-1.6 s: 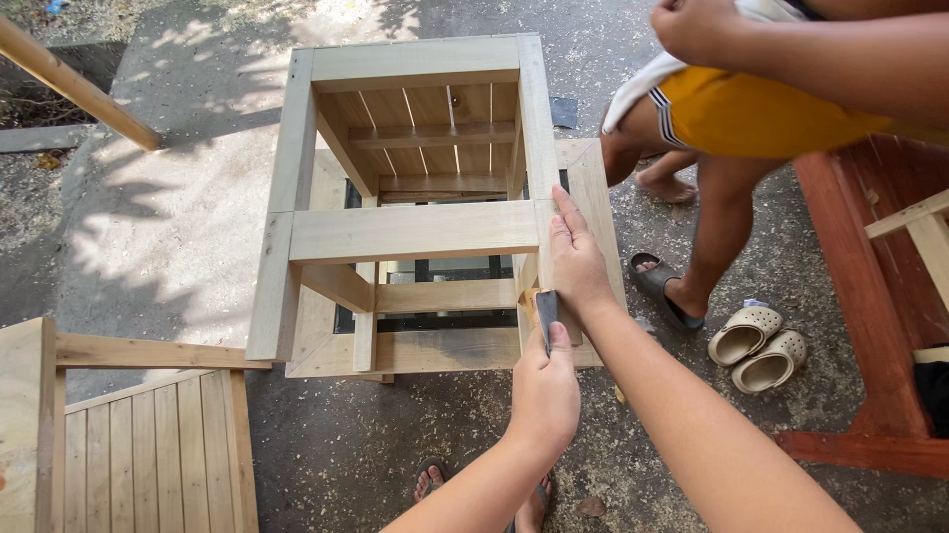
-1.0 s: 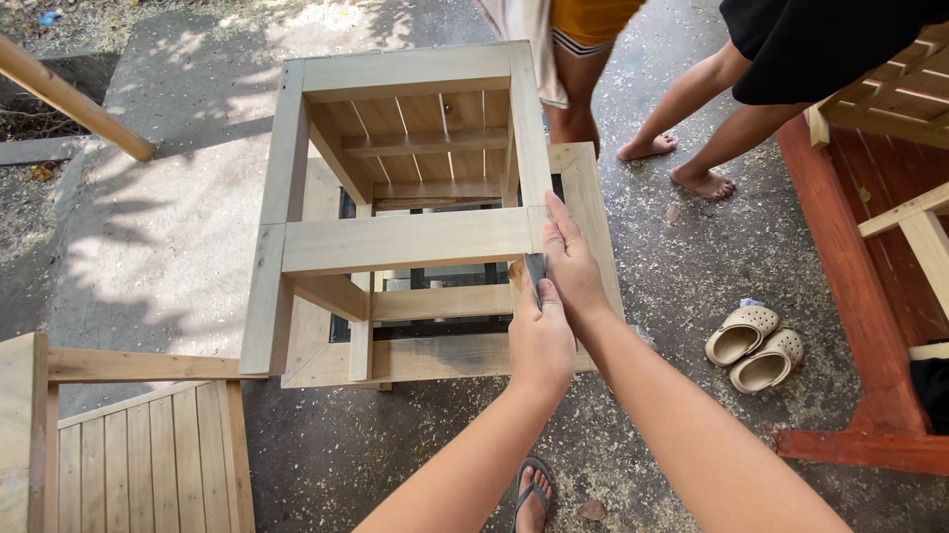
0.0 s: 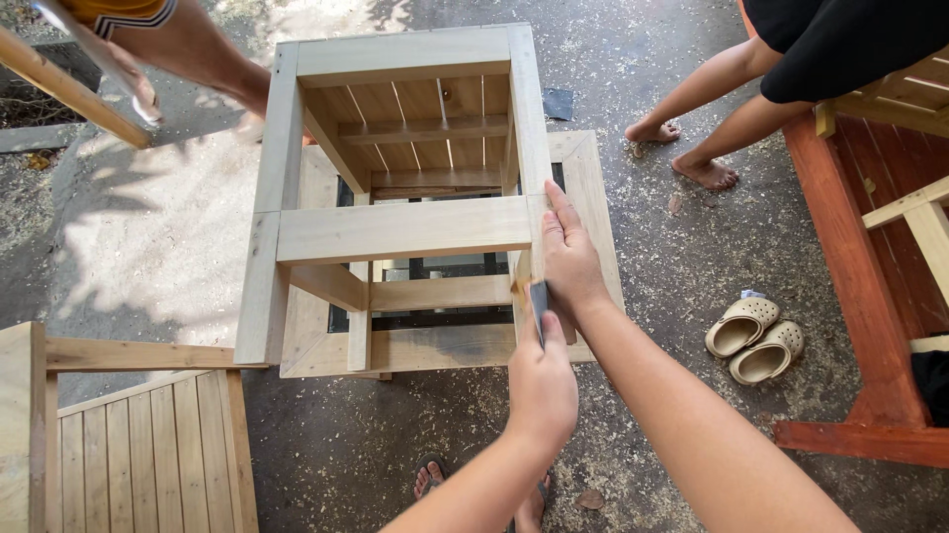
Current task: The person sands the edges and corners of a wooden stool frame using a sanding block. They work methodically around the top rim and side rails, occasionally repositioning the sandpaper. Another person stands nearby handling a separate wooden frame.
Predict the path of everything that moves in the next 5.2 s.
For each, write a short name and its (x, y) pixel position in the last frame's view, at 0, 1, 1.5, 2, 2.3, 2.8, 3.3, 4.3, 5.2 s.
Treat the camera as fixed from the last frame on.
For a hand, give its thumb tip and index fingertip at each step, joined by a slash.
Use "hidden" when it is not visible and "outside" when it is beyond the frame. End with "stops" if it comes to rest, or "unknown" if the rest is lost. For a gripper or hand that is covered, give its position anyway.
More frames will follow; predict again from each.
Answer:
sandpaper sheet, black with tan backing: (534, 305) (523, 286) (518, 281) (520, 282) (520, 280) (526, 274) (531, 297) (521, 275) (529, 279)
left hand: (549, 297)/(542, 272) (532, 285)/(559, 300) (519, 278)/(552, 291) (521, 282)/(545, 289) (524, 284)/(551, 292) (532, 280)/(553, 286) (538, 296)/(556, 312) (528, 279)/(555, 285) (539, 281)/(558, 286)

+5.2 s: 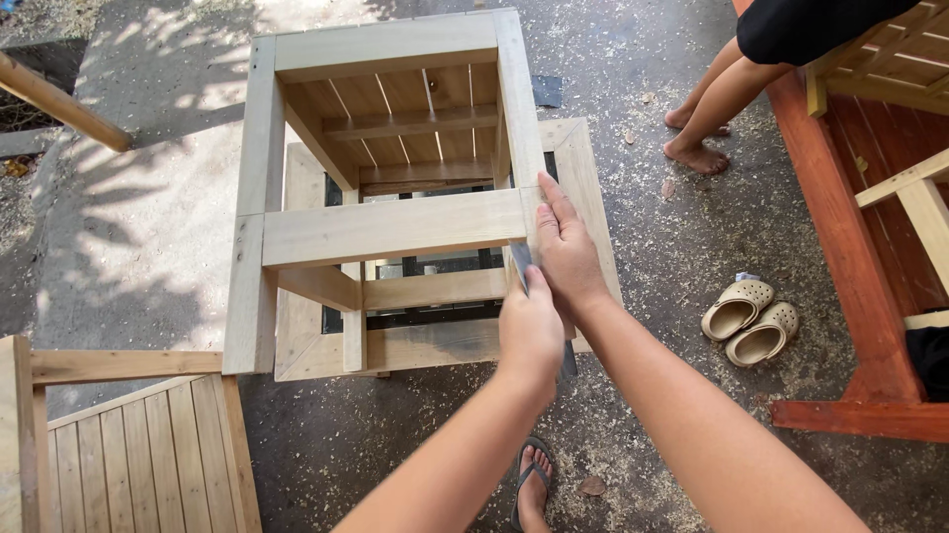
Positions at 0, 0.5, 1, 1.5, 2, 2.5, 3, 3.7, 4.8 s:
sandpaper sheet, black with tan backing: (523, 271) (530, 296) (574, 238) (713, 139) (599, 224) (613, 270) (611, 264) (571, 257) (558, 232)
left hand: (533, 272)/(553, 277) (540, 295)/(555, 314) (541, 183)/(554, 193) (423, 219)/(400, 184) (353, 249)/(315, 195) (359, 250)/(312, 194) (358, 250)/(311, 194) (360, 247)/(300, 188) (281, 213)/(262, 238)
right hand: (543, 207)/(540, 177) (543, 208)/(543, 180) (650, 183)/(561, 181) (688, 196)/(706, 115) (532, 248)/(542, 190) (544, 298)/(551, 239) (543, 300)/(555, 244) (547, 306)/(551, 254) (535, 239)/(569, 189)

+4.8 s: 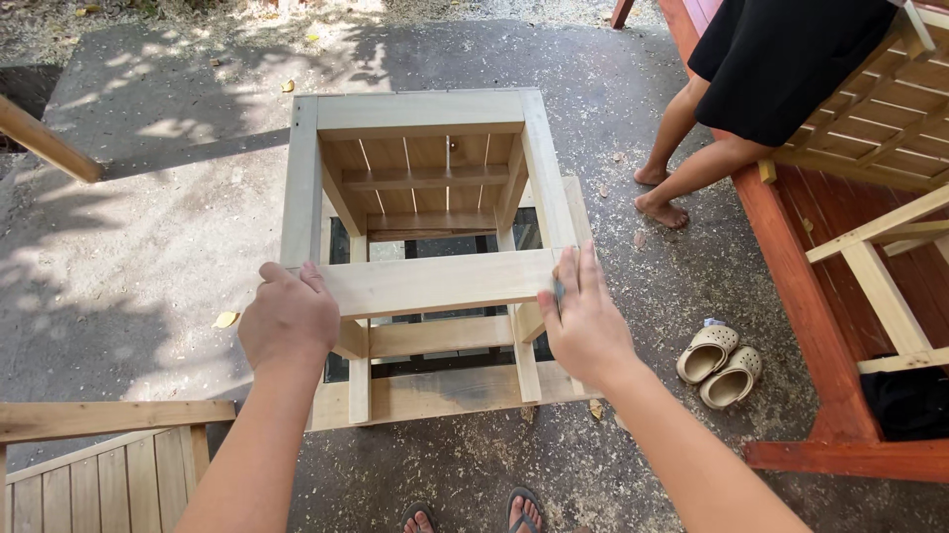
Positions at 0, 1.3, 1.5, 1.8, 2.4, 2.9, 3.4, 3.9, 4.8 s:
sandpaper sheet, black with tan backing: (565, 287) (546, 251) (556, 309) (538, 213) (541, 199) (533, 229) (568, 288) (563, 306) (519, 169)
left hand: (307, 264)/(282, 287) (314, 261)/(268, 245) (334, 273)/(291, 238) (366, 280)/(335, 240) (397, 299)/(348, 257) (367, 274)/(345, 260) (370, 273)/(354, 252) (379, 272)/(355, 233) (338, 229)/(284, 183)
right hand: (544, 293)/(574, 249) (527, 260)/(553, 218) (539, 326)/(562, 275) (516, 226)/(543, 188) (517, 205)/(546, 170) (516, 234)/(538, 191) (551, 291)/(575, 249) (545, 325)/(573, 272) (500, 172)/(523, 134)

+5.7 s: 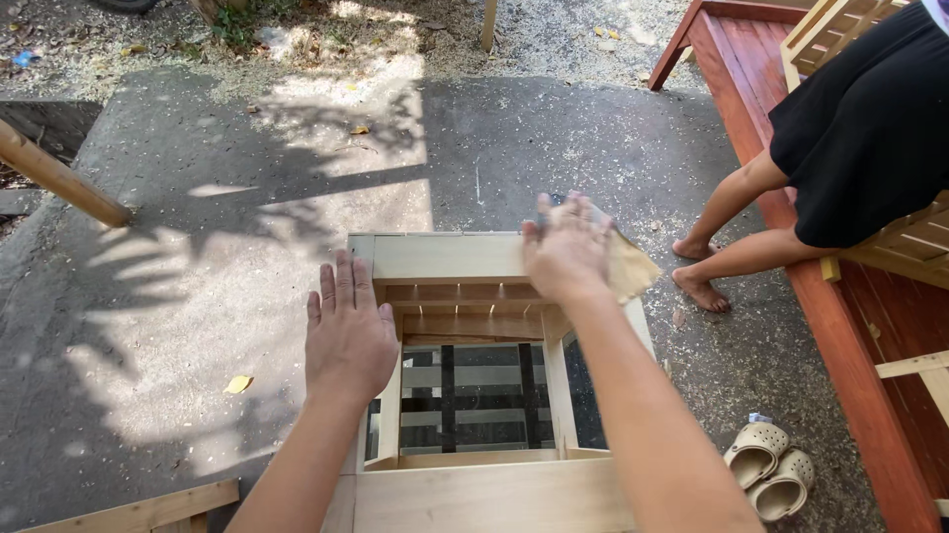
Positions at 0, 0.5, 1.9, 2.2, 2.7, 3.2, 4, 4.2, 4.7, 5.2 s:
light wooden stool frame: (472, 392) (474, 392) (489, 407) (499, 407) (496, 417) (500, 400) (493, 394) (492, 389) (480, 409) (484, 412)
sandpaper sheet, black with tan backing: (611, 258) (631, 262) (618, 323) (622, 364) (293, 357) (321, 347) (304, 342) (290, 417) (312, 260) (320, 307)
left hand: (384, 305)/(354, 260) (384, 314)/(356, 263) (381, 312)/(354, 259) (429, 355)/(396, 297) (295, 342)/(293, 326) (398, 346)/(376, 289) (386, 339)/(369, 289) (374, 417)/(358, 359) (384, 253)/(365, 211) (398, 312)/(384, 266)
right hand: (525, 221)/(545, 189) (556, 224)/(581, 196) (604, 348)/(630, 297) (580, 374)/(581, 331) (490, 339)/(480, 304) (603, 348)/(643, 303) (580, 306)/(618, 259) (573, 303)/(610, 255) (587, 322)/(618, 275) (575, 315)/(614, 263)

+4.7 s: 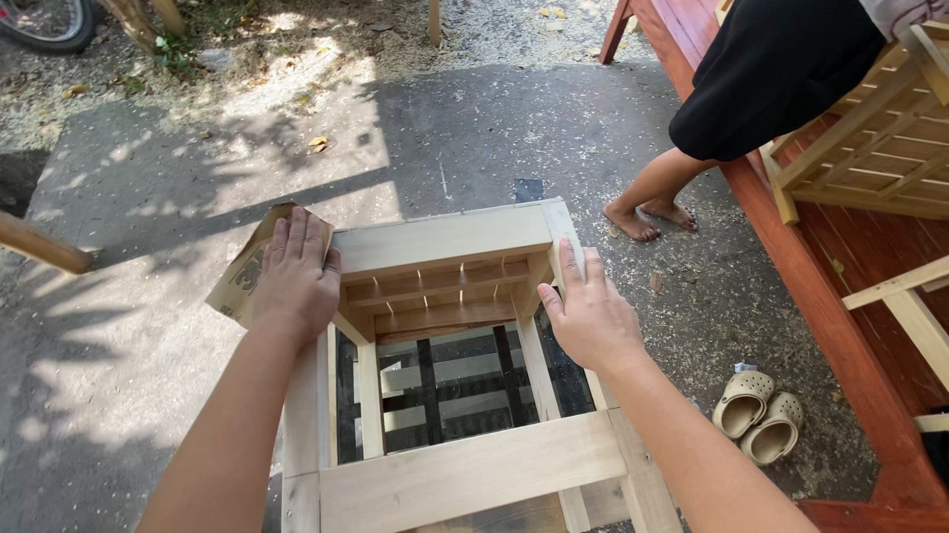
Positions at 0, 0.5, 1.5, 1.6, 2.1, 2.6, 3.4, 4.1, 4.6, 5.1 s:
light wooden stool frame: (452, 388) (458, 392) (389, 363) (395, 366) (395, 360) (360, 374) (439, 399) (461, 392) (467, 391) (470, 394)
sandpaper sheet, black with tan backing: (264, 266) (277, 312) (628, 251) (627, 250) (578, 219) (465, 261) (545, 269) (487, 233) (423, 243) (440, 239)
left hand: (336, 249)/(312, 212) (358, 306)/(339, 263) (538, 320)/(535, 335) (537, 322)/(534, 336) (420, 260)/(411, 284) (226, 302)/(215, 332) (301, 327)/(306, 375) (325, 300)/(308, 328) (318, 302)/(311, 312) (321, 301)/(309, 300)
right hand: (545, 287)/(569, 238) (534, 283)/(565, 227) (650, 272)/(637, 282) (652, 271)/(635, 273) (603, 230)/(598, 242) (499, 269)/(474, 282) (575, 277)/(555, 293) (485, 280)/(460, 228) (415, 293)/(355, 253) (436, 276)/(399, 226)

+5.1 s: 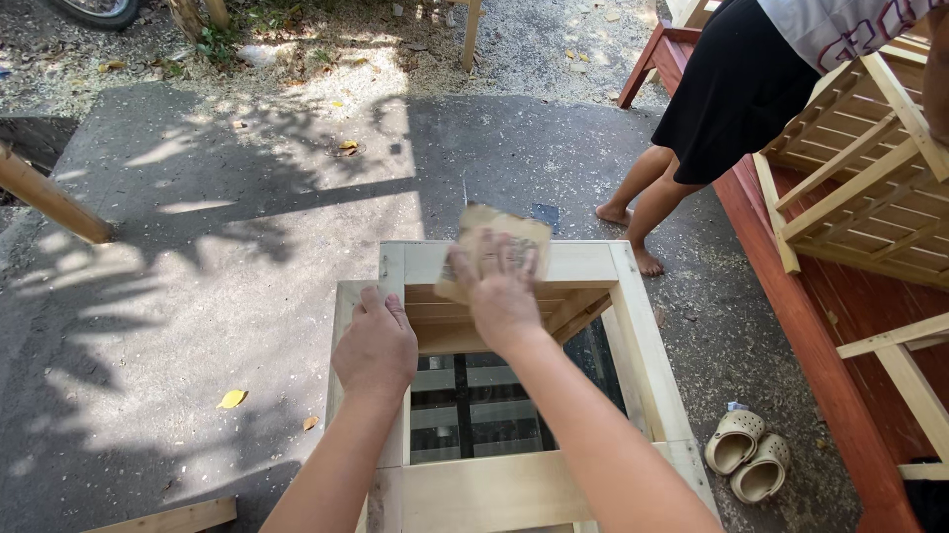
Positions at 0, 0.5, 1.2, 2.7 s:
light wooden stool frame: (519, 400) (519, 397) (511, 400) (492, 396)
sandpaper sheet, black with tan backing: (497, 255) (506, 256) (626, 297) (619, 261)
left hand: (393, 298)/(375, 297) (400, 295)/(370, 277) (401, 296)/(368, 272) (378, 294)/(340, 279)
right hand: (488, 288)/(461, 239) (503, 298)/(487, 243) (635, 339)/(630, 286) (575, 287)/(589, 245)

